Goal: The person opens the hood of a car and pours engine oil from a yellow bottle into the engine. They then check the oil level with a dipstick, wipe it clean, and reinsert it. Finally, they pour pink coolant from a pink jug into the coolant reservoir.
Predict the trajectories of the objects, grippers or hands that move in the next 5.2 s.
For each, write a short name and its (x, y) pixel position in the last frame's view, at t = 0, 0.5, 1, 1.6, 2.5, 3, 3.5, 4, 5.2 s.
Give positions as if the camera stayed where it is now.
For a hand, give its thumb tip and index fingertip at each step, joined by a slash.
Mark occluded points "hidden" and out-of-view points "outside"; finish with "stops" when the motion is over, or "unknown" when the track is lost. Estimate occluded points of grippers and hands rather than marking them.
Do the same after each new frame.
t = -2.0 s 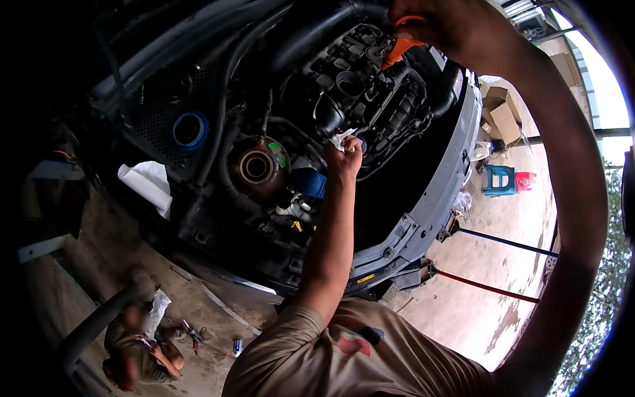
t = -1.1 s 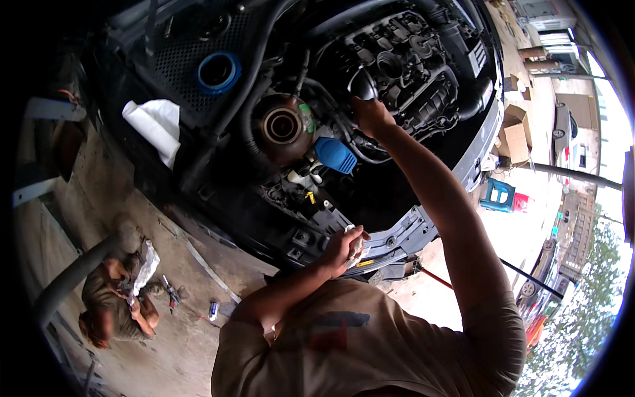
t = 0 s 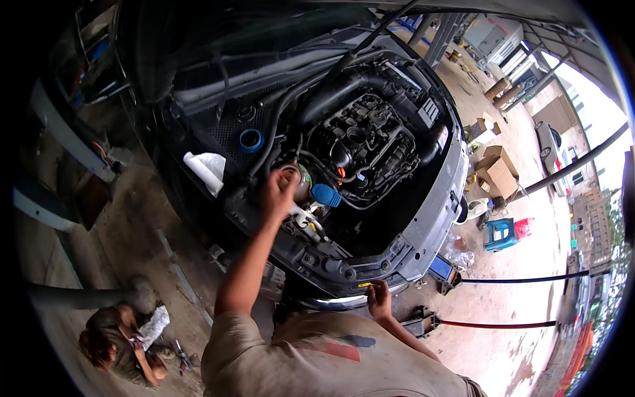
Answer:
small crumpled white tissue: (295, 209) (245, 140) (231, 131) (309, 254) (275, 248) (277, 246) stops
black oil filler cap: (246, 113) (242, 108) (238, 102) (330, 230) (350, 139) (346, 139) (346, 138) (353, 138) (353, 138)
left hand: (296, 177)/(290, 179) (257, 118)/(239, 101) (247, 114)/(230, 105) (335, 238)/(325, 222) (270, 242)/(265, 236) (274, 236)/(268, 231) stops
right hand: (370, 287)/(372, 283) (373, 291)/(379, 287) (366, 266)/(372, 260) (339, 241)/(341, 232) (345, 143)/(349, 139) (349, 140)/(351, 138) (352, 136)/(352, 139) (354, 144)/(351, 131) (376, 162)/(379, 163)

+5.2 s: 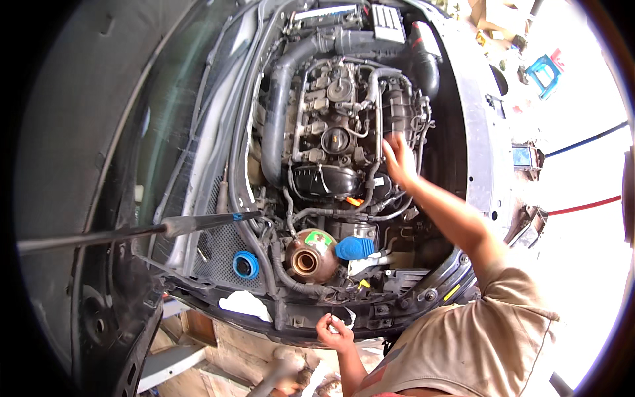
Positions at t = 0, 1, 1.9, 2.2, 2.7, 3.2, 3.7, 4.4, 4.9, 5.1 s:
small crumpled white tissue: (343, 322) (440, 314) (439, 325) (456, 317) (465, 300) hidden hidden hidden hidden hidden
left hand: (333, 317)/(327, 314) (442, 329)/(431, 309) (439, 327)/(442, 318) (456, 310)/(456, 307) (469, 296)/(465, 294) (467, 291)/(462, 288) (477, 290)/(470, 286) (490, 286)/(484, 285) (547, 206)/(548, 226) (546, 172)/(557, 188)
right hand: (380, 151)/(386, 146) (443, 303)/(438, 299) (488, 287)/(486, 281) (510, 278)/(513, 281) (495, 284)/(495, 287) (501, 283)/(500, 281) (507, 267)/(508, 270) (509, 280)/(506, 282) (558, 232)/(558, 229) (558, 185)/(560, 182)

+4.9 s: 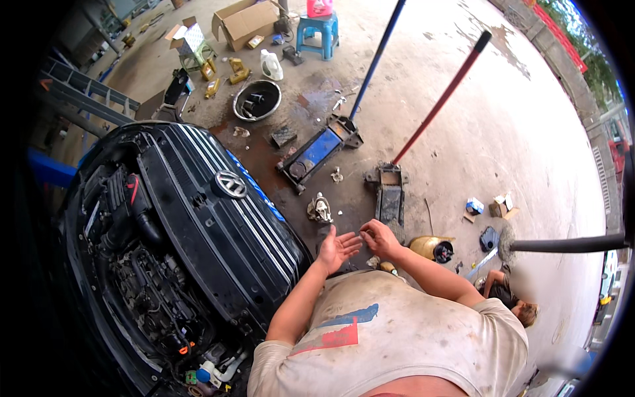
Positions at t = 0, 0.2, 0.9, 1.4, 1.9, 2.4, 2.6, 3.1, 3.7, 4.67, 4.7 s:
small crumpled white tissue: hidden hidden (297, 90) (251, 73) (268, 53) (285, 13) (311, 6) hidden hidden hidden hidden
pink coolant jug: (319, 7) (319, 7) (319, 7) (319, 7) (319, 7) (321, 9) (336, 7) (324, 28) (266, 78) (352, 279) (355, 287)
white plastic jug cap: hidden hidden outside outside outside outside outside outside hidden (420, 324) (421, 333)
left hand: (328, 225)/(353, 233) (304, 192)/(328, 196) (295, 98)/(300, 99) (250, 69)/(251, 70) (271, 50)/(273, 53) (286, 11)/(289, 11) (311, 8)/(315, 8) (337, 23)/(351, 25) (275, 89)/(285, 100) (390, 286)/(378, 312) (393, 294)/(383, 315)
right hand: (362, 236)/(363, 231) (324, 194)/(326, 188) (298, 86)/(304, 78) (340, 50)/(345, 53) (332, 9)/(339, 8) (320, 10)/(322, 10) (330, 7)/(335, 7) (314, 25)/(320, 30) (266, 71)/(264, 78) (335, 244)/(330, 275) (339, 254)/(334, 285)

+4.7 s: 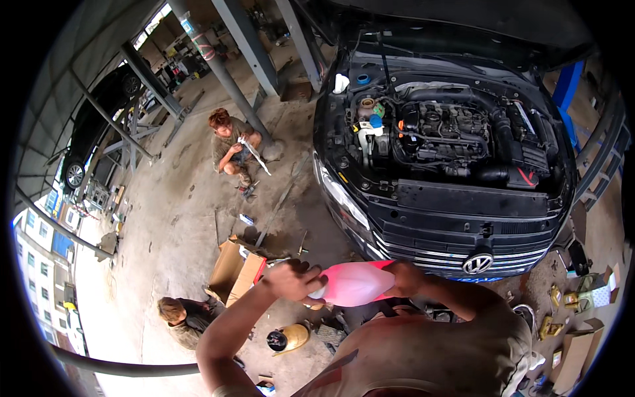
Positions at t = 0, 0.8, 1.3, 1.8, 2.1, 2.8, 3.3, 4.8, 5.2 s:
small crumpled white tissue: hidden hidden hidden hidden hidden hidden (338, 123) (317, 130) (316, 147)
pink coolant jug: (355, 283) (286, 184) (288, 158) (334, 151) (351, 144) (345, 142) (350, 146) (345, 121) (346, 135)
white plastic jug cap: (316, 289) (243, 155) (260, 121) hidden hidden hidden (349, 105) (314, 100) (326, 108)
green-dotted foil seal: hidden hidden hidden hidden hidden hidden (381, 144) (363, 121) (375, 134)
left hand: (326, 296)/(323, 277) (266, 184)/(263, 170) (278, 148)/(286, 138) (347, 128)/(344, 120) (362, 128)/(373, 119) (380, 133)/(381, 129) (369, 113)/(363, 127) (340, 121)/(343, 139) (320, 158)/(330, 165)
right hand: (381, 294)/(368, 273) (309, 205)/(309, 193) (298, 185)/(306, 177) (328, 177)/(340, 176) (341, 166)/(354, 168) (334, 154)/(341, 160) (324, 150)/(339, 158) (313, 136)/(339, 132) (325, 135)/(351, 142)

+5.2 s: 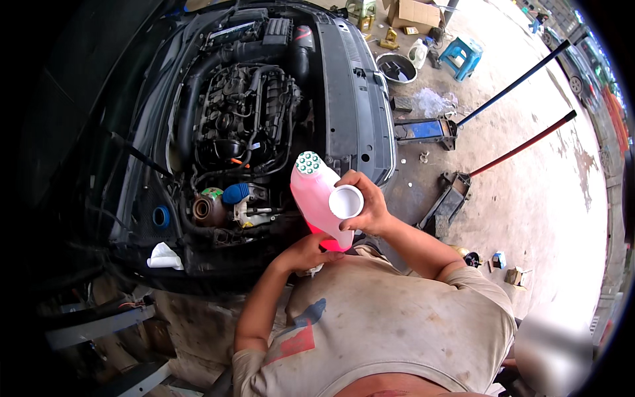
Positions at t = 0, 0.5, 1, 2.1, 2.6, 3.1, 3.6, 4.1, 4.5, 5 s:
small crumpled white tissue: (314, 269) (333, 257) (347, 259) (359, 264) (362, 263) (346, 257) (342, 263) (339, 264) (340, 260) (343, 259)
pink coolant jug: (319, 204) (319, 196) (328, 201) (335, 204) (339, 202) (324, 201) (327, 198) (323, 202) (325, 199) (328, 201)
white plastic jug cap: (346, 201) (352, 160) (321, 162) (304, 166) (298, 163) (332, 147) (349, 139) hidden hidden hidden
green-dotted foil seal: (308, 162) (308, 154) (333, 154) hidden hidden hidden (321, 162) (316, 164) (317, 159) (322, 162)
left hand: (340, 253)/(339, 240) (349, 239)/(344, 239) (359, 242)/(353, 229) (366, 244)/(364, 233) (367, 244)/(360, 236) (355, 240)/(352, 237) (350, 245)/(347, 240) (350, 245)/(346, 237) (350, 242)/(347, 238) (353, 241)/(350, 239)
right hand: (338, 231)/(340, 189) (348, 178)/(349, 139) (353, 160)/(321, 152) (332, 171)/(323, 148) (317, 164)/(326, 146) (307, 159)/(317, 139) (353, 131)/(354, 135) (321, 139)/(320, 130) (315, 165)/(314, 158) (317, 162)/(320, 157)

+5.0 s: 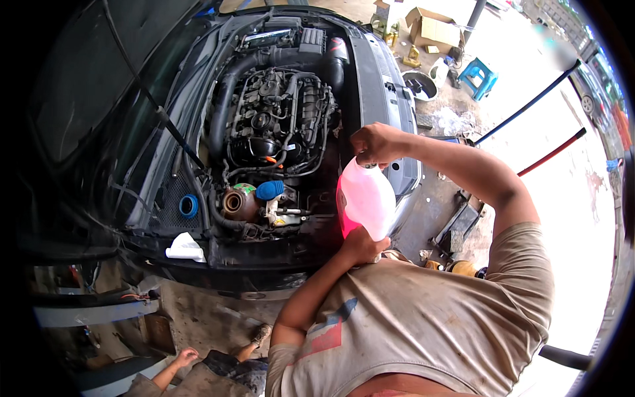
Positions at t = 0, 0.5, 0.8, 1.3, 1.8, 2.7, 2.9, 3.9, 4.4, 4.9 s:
green-dotted foil seal: (366, 162) (368, 159) (369, 158) (367, 157) (364, 153) (368, 154) (371, 156) (414, 165) (433, 182) hidden
right hand: (362, 161)/(364, 157) (363, 160)/(366, 155) (365, 164)/(379, 160) (368, 164)/(379, 163) (371, 159)/(384, 151) (362, 149)/(390, 148) (364, 148)/(381, 160) (416, 165)/(409, 175) (439, 182)/(433, 188) (406, 170)/(408, 165)

